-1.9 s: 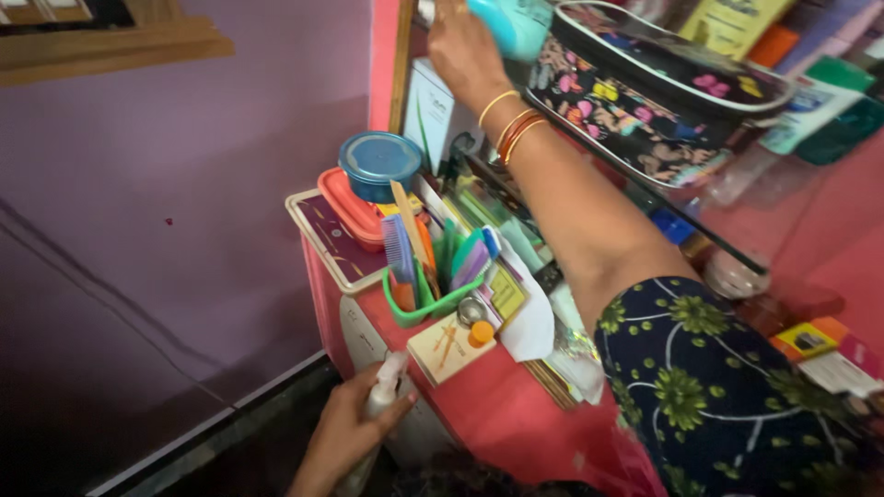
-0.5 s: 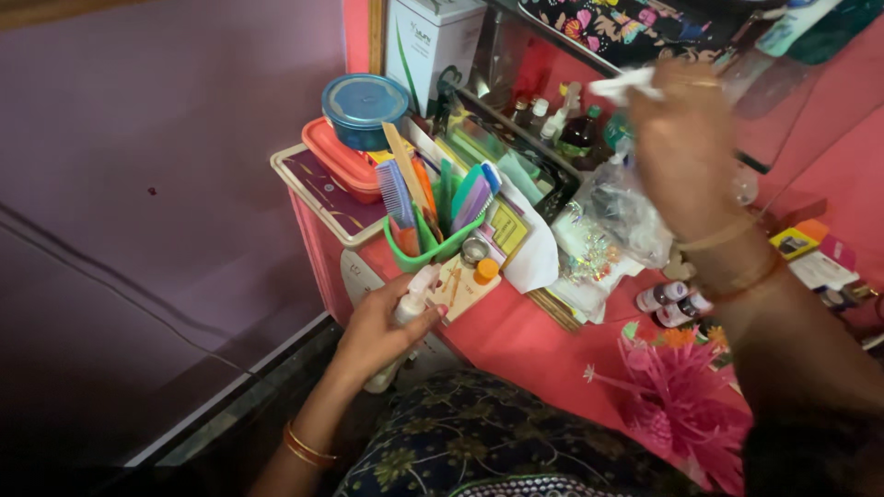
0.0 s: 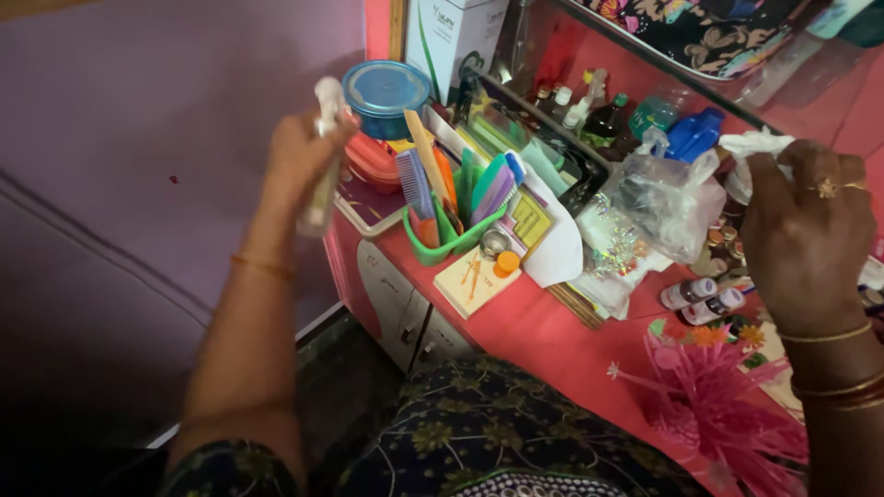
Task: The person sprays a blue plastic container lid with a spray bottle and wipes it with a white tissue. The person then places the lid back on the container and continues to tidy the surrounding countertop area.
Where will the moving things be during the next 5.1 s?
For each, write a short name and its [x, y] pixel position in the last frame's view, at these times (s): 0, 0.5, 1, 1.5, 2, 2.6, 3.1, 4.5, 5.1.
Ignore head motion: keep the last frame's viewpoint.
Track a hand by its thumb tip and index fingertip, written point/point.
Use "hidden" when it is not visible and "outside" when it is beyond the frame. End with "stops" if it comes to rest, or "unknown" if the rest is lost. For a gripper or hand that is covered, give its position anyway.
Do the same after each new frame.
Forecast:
small clear spray bottle: [325, 163] [301, 146] [330, 130] [315, 123] [313, 128] [531, 321] [547, 325] stops
white tissue: [753, 149] [752, 163] [736, 166] [736, 168] [744, 167] [742, 173] [768, 216] [559, 234] [596, 267]
round blue plastic container with lid: [387, 94] [387, 94] [387, 94] [387, 94] [387, 94] [387, 94] [387, 94] [590, 245] [563, 228]
left hand: [353, 120]/[344, 132] [340, 104]/[329, 118] [372, 87]/[364, 90] [353, 82]/[339, 102] [352, 88]/[341, 101] [556, 349]/[572, 303] [504, 222]/[499, 214] [541, 216]/[533, 221] [517, 208]/[506, 219]
right hand: [777, 191]/[763, 180] [772, 204]/[762, 189] [751, 206]/[744, 191] [749, 208]/[742, 185] [757, 208]/[752, 194] [756, 205]/[747, 189] [784, 261]/[774, 239] [568, 269]/[554, 242] [589, 295]/[589, 261]

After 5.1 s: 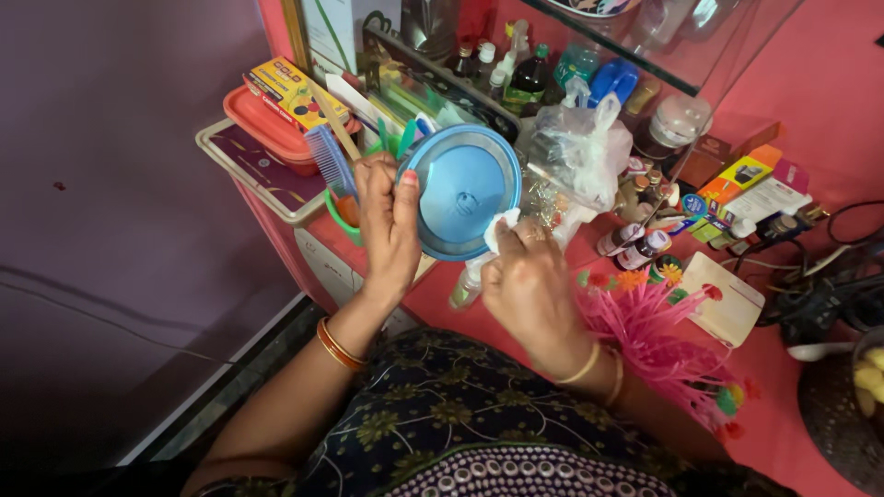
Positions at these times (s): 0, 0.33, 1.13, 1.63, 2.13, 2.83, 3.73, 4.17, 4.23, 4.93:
white tissue: [501, 228] [506, 149] [495, 243] [462, 198] [517, 258] [562, 200] [651, 303] [687, 345] [682, 347] [676, 325]
round blue plastic container with lid: [460, 192] [471, 196] [468, 188] [501, 223] [478, 210] [504, 232] [586, 295] [660, 270] [652, 271] [638, 256]
left hand: [410, 176]/[402, 190] [422, 178]/[417, 185] [412, 164]/[403, 183] [436, 186]/[435, 203] [418, 176]/[413, 198] [456, 202]/[436, 228] [502, 264]/[497, 272] [499, 291]/[462, 250] [503, 290]/[469, 250] [493, 279]/[481, 254]
right hand: [498, 257]/[495, 222] [505, 185]/[497, 144] [496, 274]/[489, 242] [479, 235]/[454, 199] [538, 273]/[515, 260] [562, 238]/[555, 202] [629, 303]/[606, 280] [701, 297]/[682, 268] [694, 295]/[675, 267] [677, 280]/[665, 258]

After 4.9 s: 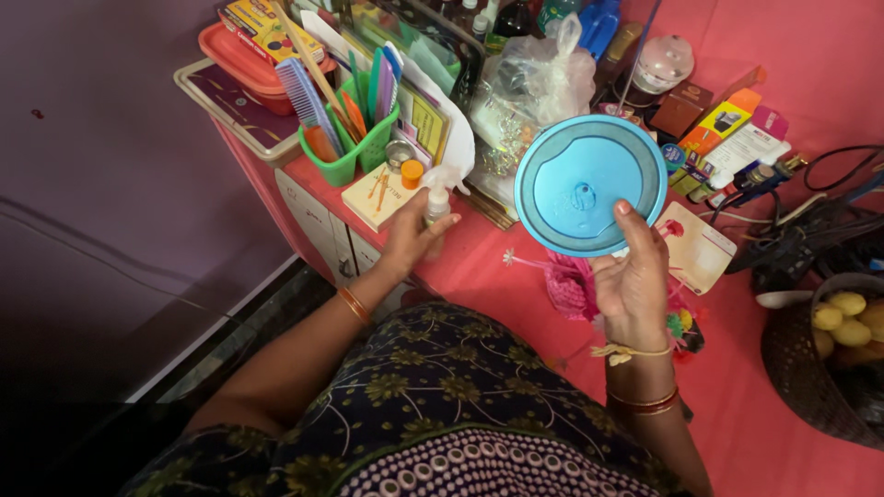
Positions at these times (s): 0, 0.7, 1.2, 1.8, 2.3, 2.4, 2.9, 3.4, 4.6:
small clear spray bottle: [437, 214] [463, 242] [470, 236] [438, 222] [443, 215] [450, 213] [447, 208] [433, 224] [417, 217]
round blue plastic container with lid: [590, 186] [542, 196] [505, 197] [517, 192] [517, 186] [515, 187] [522, 186] [540, 177] [553, 162]
left hand: [456, 218]/[446, 194] [510, 243]/[521, 206] [519, 234]/[517, 211] [487, 218]/[474, 202] [490, 220]/[484, 189] [501, 220]/[497, 188] [497, 212]/[483, 191] [477, 233]/[470, 198] [465, 223]/[453, 177]
right hand: [622, 207]/[616, 189] [574, 212]/[571, 197] [553, 206]/[539, 200] [566, 198]/[548, 189] [575, 196]/[548, 190] [574, 197]/[547, 190] [578, 197]/[555, 188] [599, 191]/[572, 175] [622, 184]/[593, 158]

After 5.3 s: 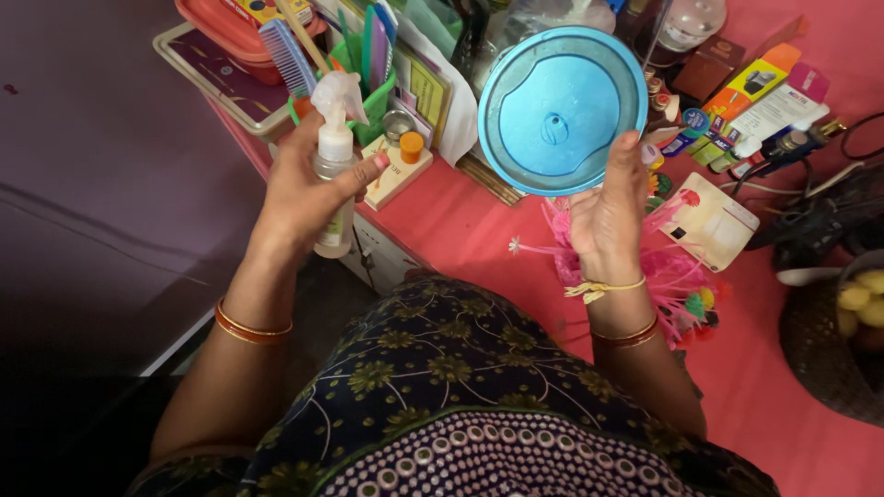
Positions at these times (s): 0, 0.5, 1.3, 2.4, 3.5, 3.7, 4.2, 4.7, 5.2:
small clear spray bottle: [334, 170] [325, 179] [270, 137] [465, 217] [398, 210] stops
white tissue: hidden hidden hidden hidden [439, 47] [377, 56] [406, 37] [348, 74] [457, 91]
round blue plastic container with lid: [562, 112] [563, 98] [546, 105] [579, 121] [441, 122] [441, 130] [433, 126] [440, 130] [424, 119]
left hand: [384, 160]/[361, 123] [380, 173]/[358, 128] [331, 130]/[290, 92] [476, 245]/[477, 193] [352, 107]/[443, 111] [354, 110]/[442, 120] [341, 101]/[437, 112] [349, 105]/[435, 120] [334, 95]/[420, 101]
right hand: [634, 139]/[610, 108] [631, 124]/[606, 102] [608, 119]/[595, 96] [641, 137]/[625, 114] [444, 76]/[437, 36] [408, 96]/[376, 70] [417, 81]/[395, 49] [377, 119]/[345, 87] [468, 108]/[452, 86]

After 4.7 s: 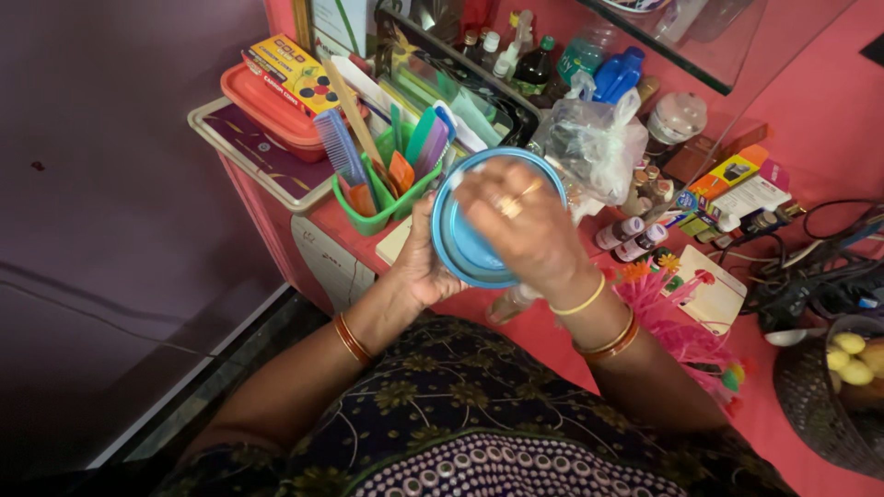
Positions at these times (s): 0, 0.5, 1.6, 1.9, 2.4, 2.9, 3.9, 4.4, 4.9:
white tissue: [460, 179] [543, 196] [553, 146] [476, 171] [483, 156] [476, 246] [539, 166] [449, 233] [484, 169]
round blue plastic container with lid: [499, 217] [491, 209] [485, 198] [494, 208] [493, 208] [479, 186] [493, 205] [500, 211] [498, 216]
left hand: [423, 192]/[489, 206] [419, 186]/[481, 191] [413, 176]/[487, 184] [423, 183]/[489, 194] [426, 178]/[492, 194] [408, 172]/[483, 183] [419, 180]/[493, 192] [426, 185]/[492, 207] [435, 189]/[490, 204]
right hand: [477, 216]/[460, 190] [552, 210]/[539, 192] [549, 163]/[574, 146] [478, 182]/[479, 174] [504, 170]/[490, 160] [504, 245]/[485, 235] [533, 173]/[535, 154] [471, 275]/[455, 245] [506, 192]/[491, 182]

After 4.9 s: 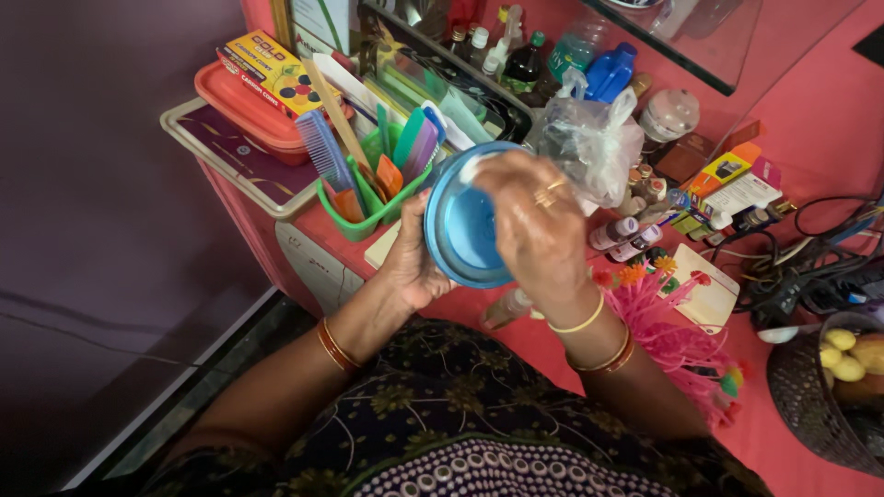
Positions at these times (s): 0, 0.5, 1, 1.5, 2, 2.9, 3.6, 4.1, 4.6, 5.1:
white tissue: [474, 168] [484, 154] [518, 216] [508, 144] [496, 131] [492, 223] [482, 234] [464, 229] [492, 213] [436, 217]
round blue plastic container with lid: [489, 214] [487, 207] [474, 193] [478, 189] [482, 198] [461, 180] [462, 179] [457, 175] [462, 183] [476, 188]
left hand: [423, 188]/[480, 201] [420, 180]/[478, 194] [400, 178]/[464, 179] [402, 172]/[475, 175] [408, 175]/[472, 185] [391, 164]/[463, 174] [395, 163]/[451, 169] [400, 171]/[449, 171] [396, 172]/[462, 177] [409, 178]/[470, 192]
right hand: [497, 192]/[482, 182] [498, 183]/[489, 157] [526, 230]/[520, 214] [515, 170]/[501, 153] [507, 159]/[494, 141] [516, 230]/[503, 228] [499, 259]/[480, 239] [466, 231]/[454, 206] [501, 218]/[496, 193] [452, 232]/[457, 220]

